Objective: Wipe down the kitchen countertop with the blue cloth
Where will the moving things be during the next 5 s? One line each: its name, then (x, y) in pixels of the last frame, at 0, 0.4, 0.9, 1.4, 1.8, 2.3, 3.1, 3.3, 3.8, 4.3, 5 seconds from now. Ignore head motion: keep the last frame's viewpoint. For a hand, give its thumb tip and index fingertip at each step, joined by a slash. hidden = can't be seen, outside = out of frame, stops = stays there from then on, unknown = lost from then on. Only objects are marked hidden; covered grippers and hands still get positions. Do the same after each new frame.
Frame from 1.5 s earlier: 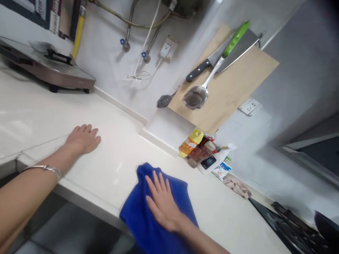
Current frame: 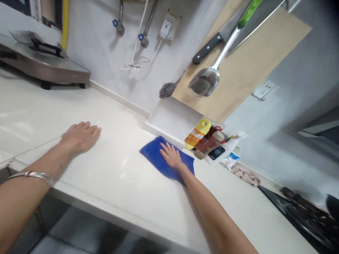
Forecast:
blue cloth: (167, 159) (193, 182) (202, 192) (190, 200) (141, 190) (88, 157) (116, 119) (124, 121) (115, 134) (117, 141) (108, 115)
left hand: (99, 129)/(97, 128) (98, 131)/(95, 125) (94, 135)/(92, 130) (57, 139)/(48, 128) (56, 138)/(48, 127) unknown
right hand: (160, 151)/(161, 144) (184, 168)/(185, 160) (189, 177)/(188, 167) (169, 189)/(167, 173) (121, 185)/(121, 163) (68, 150)/(66, 135) (110, 112)/(112, 109) (117, 115)/(120, 111) (111, 128)/(115, 123) (107, 145)/(112, 133) (100, 108)/(105, 104)

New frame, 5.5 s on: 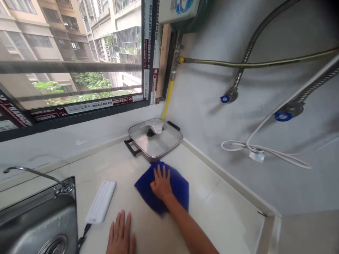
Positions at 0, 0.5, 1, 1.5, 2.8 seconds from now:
blue cloth: (163, 188) (165, 247) (151, 226) (141, 210) (198, 184)
left hand: (131, 235)/(130, 216) (129, 234)/(125, 215) (133, 235)/(129, 214) (134, 241)/(129, 218) (130, 233)/(130, 215)
right hand: (153, 182)/(155, 168) outside/(138, 238) unknown

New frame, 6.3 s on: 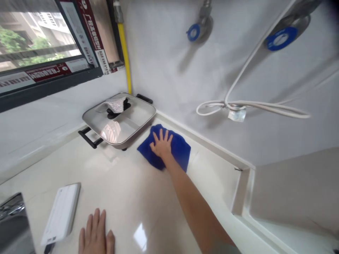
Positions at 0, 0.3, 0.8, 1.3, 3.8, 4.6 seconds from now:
blue cloth: (164, 149) (150, 166) (142, 230) outside outside outside
right hand: (151, 143)/(154, 133) (136, 164)/(135, 150) (119, 240)/(109, 219) outside (185, 235)/(189, 212) outside

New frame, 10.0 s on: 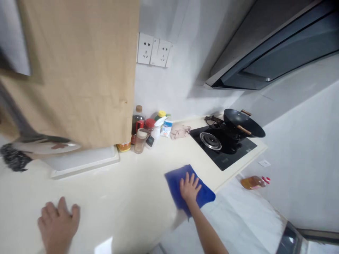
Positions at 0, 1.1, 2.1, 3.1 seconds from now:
blue cloth: (189, 188) (96, 244) (16, 197) outside
left hand: (75, 207)/(63, 199) outside outside outside
right hand: (183, 180)/(188, 174) outside/(75, 235) outside outside

